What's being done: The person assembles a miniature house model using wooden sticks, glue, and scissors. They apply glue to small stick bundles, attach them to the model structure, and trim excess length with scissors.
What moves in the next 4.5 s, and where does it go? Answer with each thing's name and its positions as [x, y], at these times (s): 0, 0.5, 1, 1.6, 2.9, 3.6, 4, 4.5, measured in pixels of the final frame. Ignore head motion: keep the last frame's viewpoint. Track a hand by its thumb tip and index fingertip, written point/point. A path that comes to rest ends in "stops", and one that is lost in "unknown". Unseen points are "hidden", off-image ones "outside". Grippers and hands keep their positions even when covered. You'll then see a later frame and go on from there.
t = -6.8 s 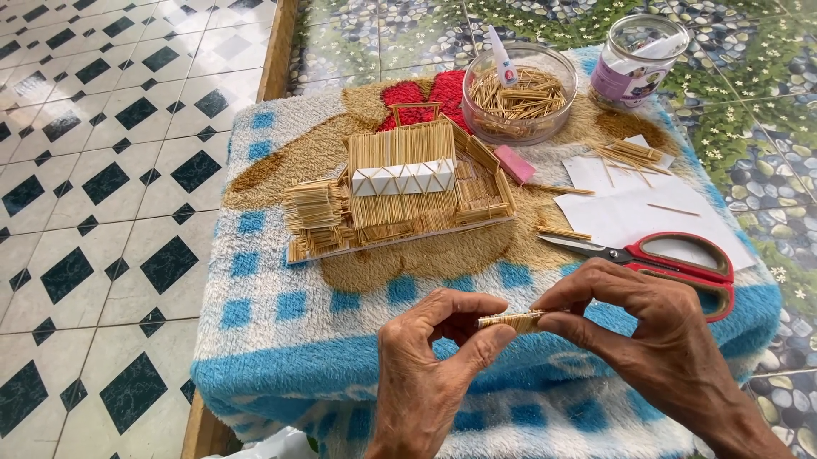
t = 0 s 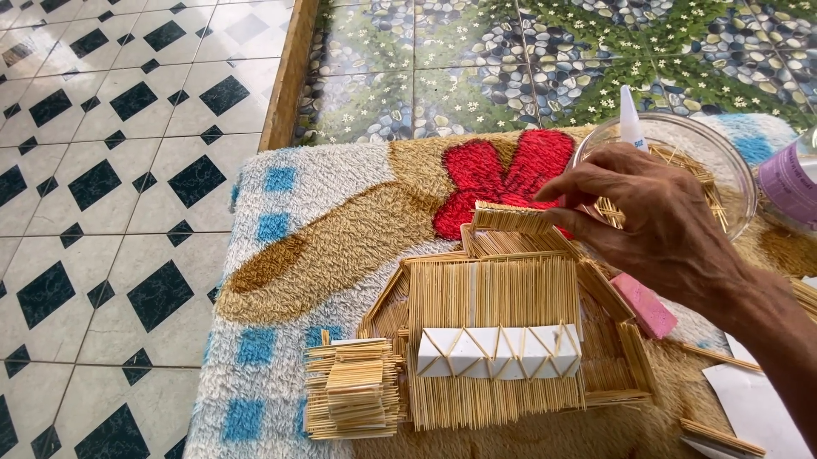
miniature wooden stick house model: [492, 342] [492, 342] [492, 342] [489, 339] [482, 327] [442, 339] [430, 344] [417, 338]
small stick roof piece: [513, 218] [513, 229] [513, 229] [513, 229] [535, 229] [547, 267] [561, 299] [547, 319]
right hand: [557, 214]/[545, 198] [670, 362]/[654, 305] [680, 443]/[684, 355] [694, 435]/[681, 342] [711, 398]/[683, 307] outside/[639, 412] outside outside

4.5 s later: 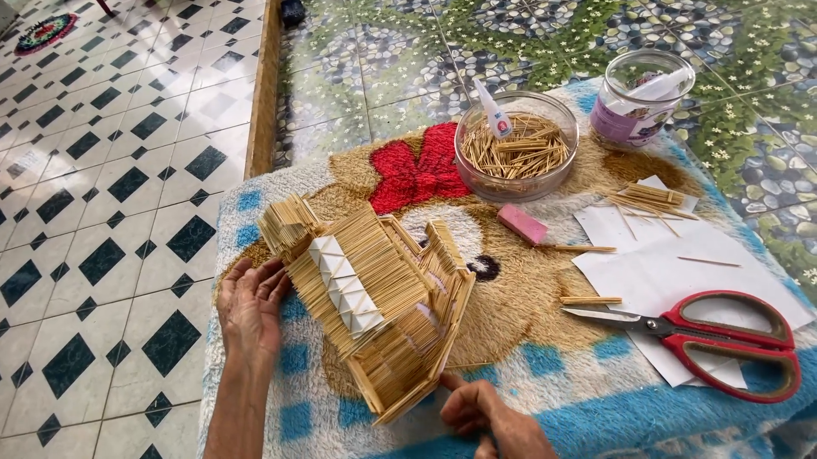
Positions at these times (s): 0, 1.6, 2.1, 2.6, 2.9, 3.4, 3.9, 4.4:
miniature wooden stick house model: [368, 293] [369, 241] [367, 214] [369, 277] [365, 272] [364, 279] [360, 286] [361, 287]
small stick roof piece: [444, 246] [442, 256] [432, 238] [445, 272] [436, 297] [416, 329] [405, 340] [405, 340]
right hand: [492, 456]/[455, 424] [414, 193]/[397, 201] [410, 199]/[394, 206] [430, 205]/[419, 212] [442, 221]/[436, 229] [476, 259]/[456, 263] [471, 272]/[456, 273] [474, 284]/[460, 280]

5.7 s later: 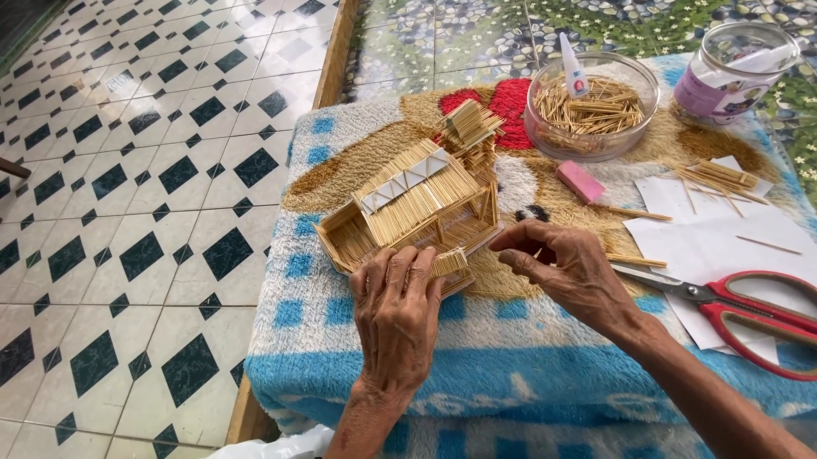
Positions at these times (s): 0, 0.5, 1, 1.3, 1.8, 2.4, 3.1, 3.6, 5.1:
small stick roof piece: [443, 263] [439, 262] [579, 297] [577, 285] [567, 292] stops
red-handled scissors: [717, 298] [717, 298] [717, 298] [719, 304] [681, 351] [528, 333] [516, 323] [506, 318] [507, 319]
left hand: [444, 277]/[428, 249] [442, 273]/[427, 248] [578, 286]/[582, 277] [608, 313]/[587, 287] [459, 258]/[449, 238] [458, 249]/[445, 236] [453, 251]/[443, 241] [446, 251]/[438, 244] [425, 264]/[433, 248]
right hand: [499, 259]/[490, 254] [510, 262]/[500, 255] [750, 282]/[745, 272] [756, 335]/[747, 298] [698, 416]/[677, 379] [544, 369]/[518, 363] [533, 360]/[514, 357] [509, 355]/[499, 350] [501, 336]/[511, 350]

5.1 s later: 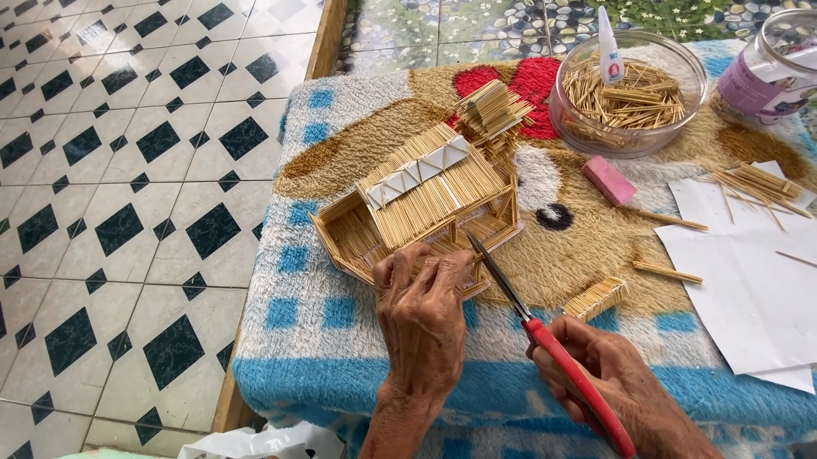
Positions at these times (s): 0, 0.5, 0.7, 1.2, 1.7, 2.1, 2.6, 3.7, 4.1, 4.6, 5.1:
red-handled scissors: [536, 329] [536, 327] [536, 327] [537, 328] [538, 320] [535, 319] [536, 317] [676, 241] [666, 241] stops
left hand: [452, 267]/[464, 251] [448, 266]/[463, 249] [445, 266]/[464, 250] [446, 261]/[466, 254] [447, 261]/[467, 254] [448, 258]/[466, 255] [456, 255]/[465, 258] [352, 263]/[347, 251] [403, 283]/[390, 276] [414, 278]/[395, 280] [399, 272]/[386, 272]
right hand: [531, 350]/[541, 364] [533, 351]/[536, 359] [533, 349]/[546, 360] [533, 341]/[540, 359] [542, 342]/[523, 357] [527, 333]/[532, 357] [528, 334]/[535, 361] [674, 256]/[686, 239] [567, 306]/[562, 292] [571, 299]/[569, 286] [564, 294]/[562, 284]

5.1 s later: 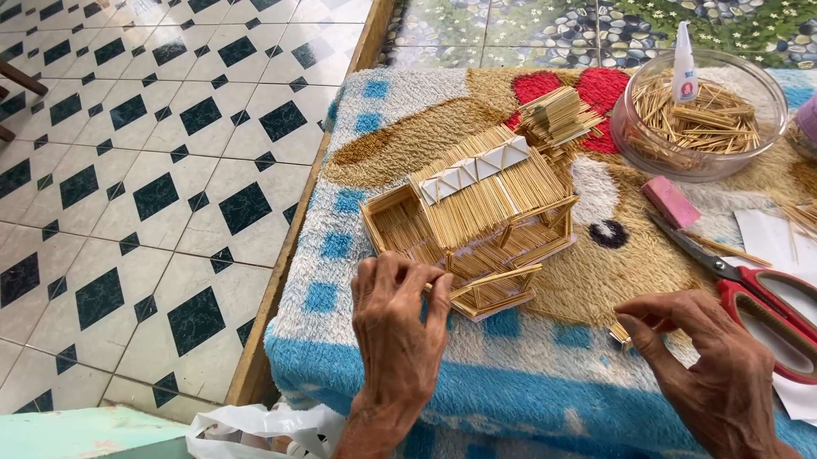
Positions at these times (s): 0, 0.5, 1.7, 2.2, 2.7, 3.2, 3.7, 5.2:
red-handled scissors: [737, 278] [737, 278] [566, 411] [555, 406] [712, 356] [754, 282] stops
left hand: [450, 279]/[437, 277] [467, 286]/[461, 274] [418, 281]/[410, 275] [391, 282]/[388, 270] [365, 297]/[364, 284] [361, 280]/[369, 270] [416, 275]/[411, 267] [462, 303]/[463, 287]
right hand: [622, 323]/[621, 313] [811, 343]/outside [586, 425]/[567, 419] [602, 439]/[549, 419] [703, 412]/[713, 366] [757, 304]/[780, 276] [576, 271]/[571, 262] [604, 316]/[594, 305]

